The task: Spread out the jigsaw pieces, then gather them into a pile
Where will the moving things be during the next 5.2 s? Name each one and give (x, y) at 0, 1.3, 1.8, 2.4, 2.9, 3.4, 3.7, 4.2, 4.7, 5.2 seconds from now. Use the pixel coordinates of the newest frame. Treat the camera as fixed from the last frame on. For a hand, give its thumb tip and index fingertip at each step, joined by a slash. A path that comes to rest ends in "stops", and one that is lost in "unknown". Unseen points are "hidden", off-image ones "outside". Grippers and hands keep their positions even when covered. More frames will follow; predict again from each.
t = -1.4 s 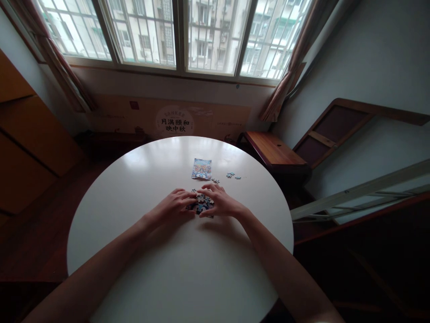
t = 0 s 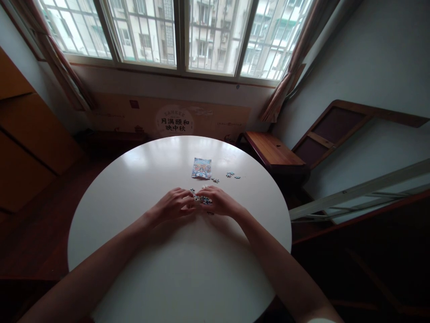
left hand: (194, 209)/(196, 203) (191, 201)/(196, 189) (191, 202)/(197, 196) (194, 203)/(195, 196) (193, 203)/(195, 196) (193, 206)/(200, 196) stops
right hand: (200, 207)/(194, 198) (204, 189)/(202, 188) (210, 186)/(207, 186) (199, 196)/(199, 195) (203, 195)/(204, 189) (208, 209)/(202, 189) (209, 202)/(203, 190) (209, 209)/(204, 188) (206, 208)/(203, 190) (206, 204)/(210, 187)

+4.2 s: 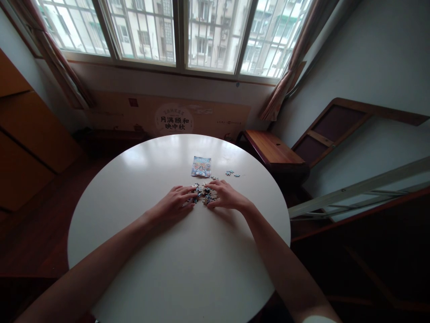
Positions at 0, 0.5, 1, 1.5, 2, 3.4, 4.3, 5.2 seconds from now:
right hand: (209, 208)/(204, 186) (206, 206)/(203, 189) (206, 202)/(210, 185) (206, 202)/(213, 188) (207, 202)/(209, 181) (200, 202)/(201, 178) (204, 192)/(196, 180) (209, 197)/(207, 181)

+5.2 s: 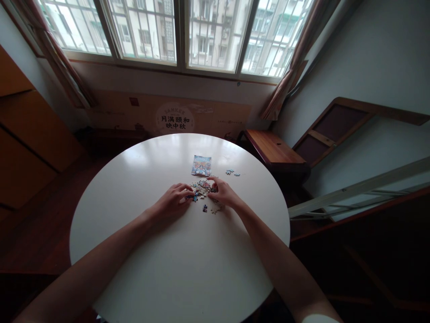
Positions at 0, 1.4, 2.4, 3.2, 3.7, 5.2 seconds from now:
right hand: (209, 195)/(207, 180) (209, 187)/(205, 182) (212, 189)/(208, 187) (224, 204)/(212, 191) (214, 190)/(208, 189) (217, 195)/(215, 192)

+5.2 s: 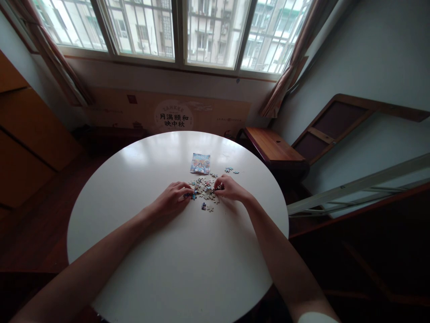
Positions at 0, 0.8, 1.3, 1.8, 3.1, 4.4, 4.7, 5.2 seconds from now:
right hand: (216, 193)/(214, 189) (217, 183)/(213, 179) (219, 181)/(216, 178) (212, 201)/(213, 193) (225, 174)/(225, 169) (212, 186)/(209, 187) (218, 178)/(215, 174) (220, 177)/(221, 172)

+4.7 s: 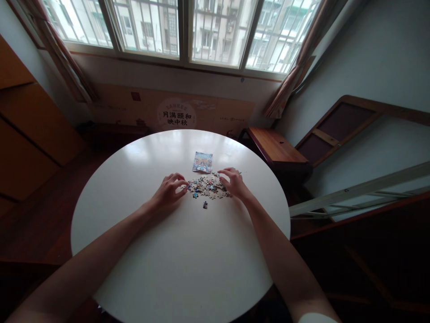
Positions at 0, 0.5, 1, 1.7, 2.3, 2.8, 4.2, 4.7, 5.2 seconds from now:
pile of jigsaw pieces: (207, 188) (208, 187) (207, 189) (204, 190) (199, 188) (207, 190) (198, 190) stops
left hand: (186, 189)/(189, 187) (189, 191)/(193, 185) (189, 190)/(193, 185) (191, 193)/(194, 182) (195, 202)/(196, 178) (202, 194)/(206, 180) (203, 180)/(203, 178) (207, 181)/(202, 176) (206, 177)/(205, 174)
right hand: (220, 177)/(218, 173) (222, 177)/(223, 171) (225, 176)/(225, 168) (216, 180)/(214, 176) (197, 188)/(201, 176) (232, 163)/(229, 160) (210, 184)/(206, 182) stops

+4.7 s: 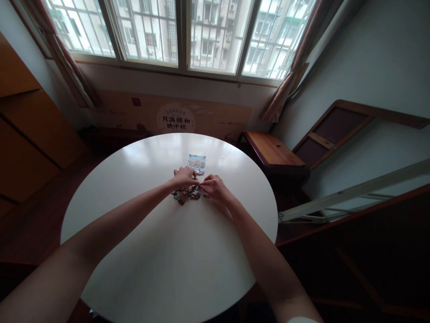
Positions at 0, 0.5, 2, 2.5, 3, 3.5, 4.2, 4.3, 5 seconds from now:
pile of jigsaw pieces: (187, 192) (187, 192) (188, 189) (188, 189) (187, 188) (179, 186) (140, 179) (137, 179) (135, 177)
left hand: (200, 183)/(195, 178) (198, 179)/(197, 176) (200, 195)/(197, 178) (200, 194)/(201, 182) (206, 190)/(203, 181) (195, 185)/(194, 182) (157, 174)/(156, 172) (154, 173)/(153, 171) (182, 179)/(185, 172)
right hand: (200, 187)/(198, 185) (201, 187)/(198, 186) (215, 175)/(212, 174) stops

